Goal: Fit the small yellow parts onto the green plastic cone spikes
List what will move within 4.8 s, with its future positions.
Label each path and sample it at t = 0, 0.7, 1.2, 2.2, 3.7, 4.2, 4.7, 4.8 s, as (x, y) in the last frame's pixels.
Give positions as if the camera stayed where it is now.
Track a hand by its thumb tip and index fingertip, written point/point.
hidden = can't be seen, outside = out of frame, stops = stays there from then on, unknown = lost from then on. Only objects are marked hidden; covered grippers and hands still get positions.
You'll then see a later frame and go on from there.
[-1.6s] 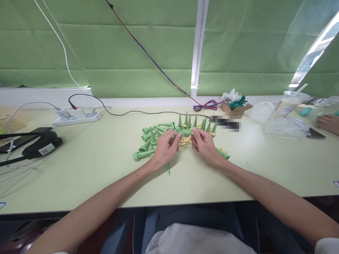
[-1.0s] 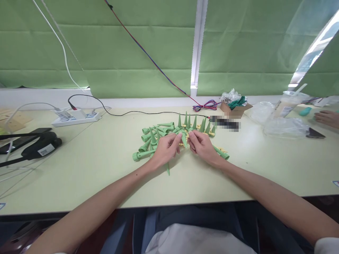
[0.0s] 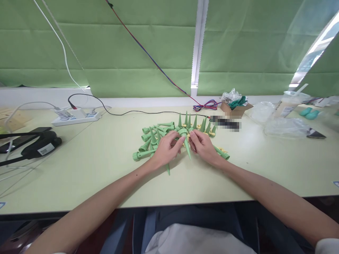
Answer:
green plastic cone spike: (186, 142) (188, 143) (186, 138) (184, 138) (183, 134) (184, 135) stops
left hand: (185, 137)/(179, 145) (187, 140)/(182, 141) (187, 144)/(186, 137) (179, 131)/(180, 150) (187, 143)/(184, 139) (187, 144)/(183, 140) stops

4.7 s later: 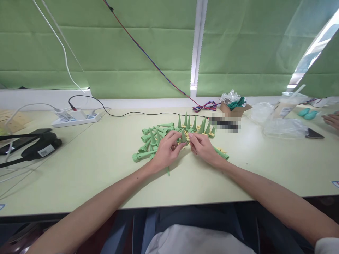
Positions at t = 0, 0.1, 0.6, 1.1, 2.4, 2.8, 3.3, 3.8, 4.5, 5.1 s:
left hand: (185, 143)/(183, 143) (185, 143)/(184, 143) (184, 139)/(181, 140) (181, 136)/(180, 152) (185, 138)/(180, 148) (185, 139)/(181, 146) stops

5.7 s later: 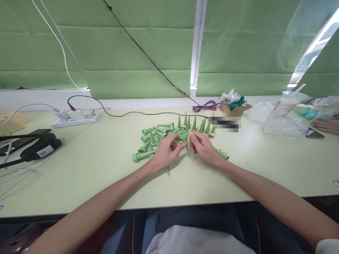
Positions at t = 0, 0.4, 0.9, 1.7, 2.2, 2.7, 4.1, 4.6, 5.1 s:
left hand: (186, 143)/(178, 146) (185, 144)/(182, 141) (185, 143)/(181, 140) (178, 133)/(181, 151) (179, 134)/(178, 155) (182, 137)/(178, 150) (187, 144)/(184, 142) (186, 145)/(184, 142) (185, 145)/(182, 143)

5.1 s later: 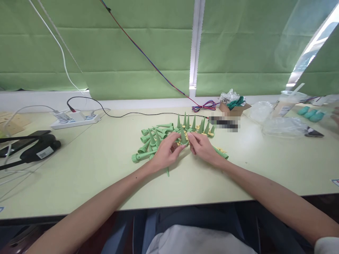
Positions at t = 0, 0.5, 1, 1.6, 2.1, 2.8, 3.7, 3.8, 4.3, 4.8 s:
green plastic cone spike: (183, 138) (183, 140) (185, 143) (185, 144) (186, 143) (184, 139) stops
left hand: (184, 145)/(181, 143) (183, 144)/(187, 139) (182, 137)/(180, 152) (185, 140)/(178, 151) (189, 147)/(179, 149) (184, 143)/(183, 142) (184, 139)/(182, 147) (185, 140)/(181, 148) (184, 146)/(181, 151) (186, 145)/(180, 151)
right hand: (187, 133)/(193, 146) (188, 132)/(193, 149) (189, 133)/(192, 146) (188, 134)/(193, 146) (189, 134)/(194, 146) (188, 133)/(194, 148) (186, 137)/(193, 147) (186, 137)/(193, 148) (187, 137)/(195, 153) (187, 136)/(197, 154)

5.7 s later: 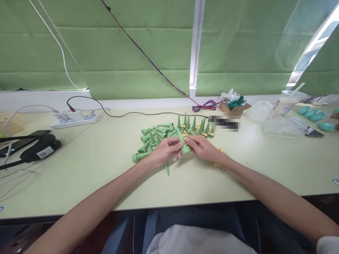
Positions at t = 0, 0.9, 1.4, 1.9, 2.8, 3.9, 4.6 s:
left hand: (187, 144)/(182, 148) (187, 148)/(180, 156) (188, 143)/(184, 149) (184, 136)/(184, 146) (185, 138)/(184, 151) stops
right hand: (185, 139)/(194, 148) (185, 138)/(196, 150) (185, 138)/(194, 149) (181, 146)/(193, 151) (182, 149)/(192, 153) stops

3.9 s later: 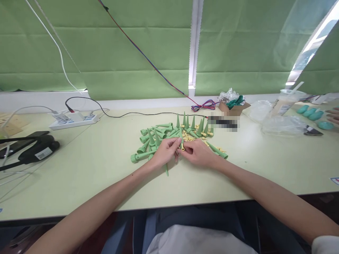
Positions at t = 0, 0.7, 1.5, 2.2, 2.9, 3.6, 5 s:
green plastic cone spike: (181, 141) (181, 141) (180, 150) (179, 157) stops
small yellow plastic valve: (183, 148) (183, 148) (184, 151) stops
left hand: (184, 139)/(181, 151) (185, 139)/(183, 150) (180, 144)/(183, 144) (183, 147)/(180, 155) (183, 145)/(182, 149) (181, 141)/(182, 142) (183, 143)/(183, 144)
right hand: (180, 151)/(193, 153) (181, 150)/(193, 154) (183, 143)/(195, 152) (187, 135)/(193, 143) (189, 137)/(187, 138) (189, 141)/(185, 143) (189, 143)/(187, 145)

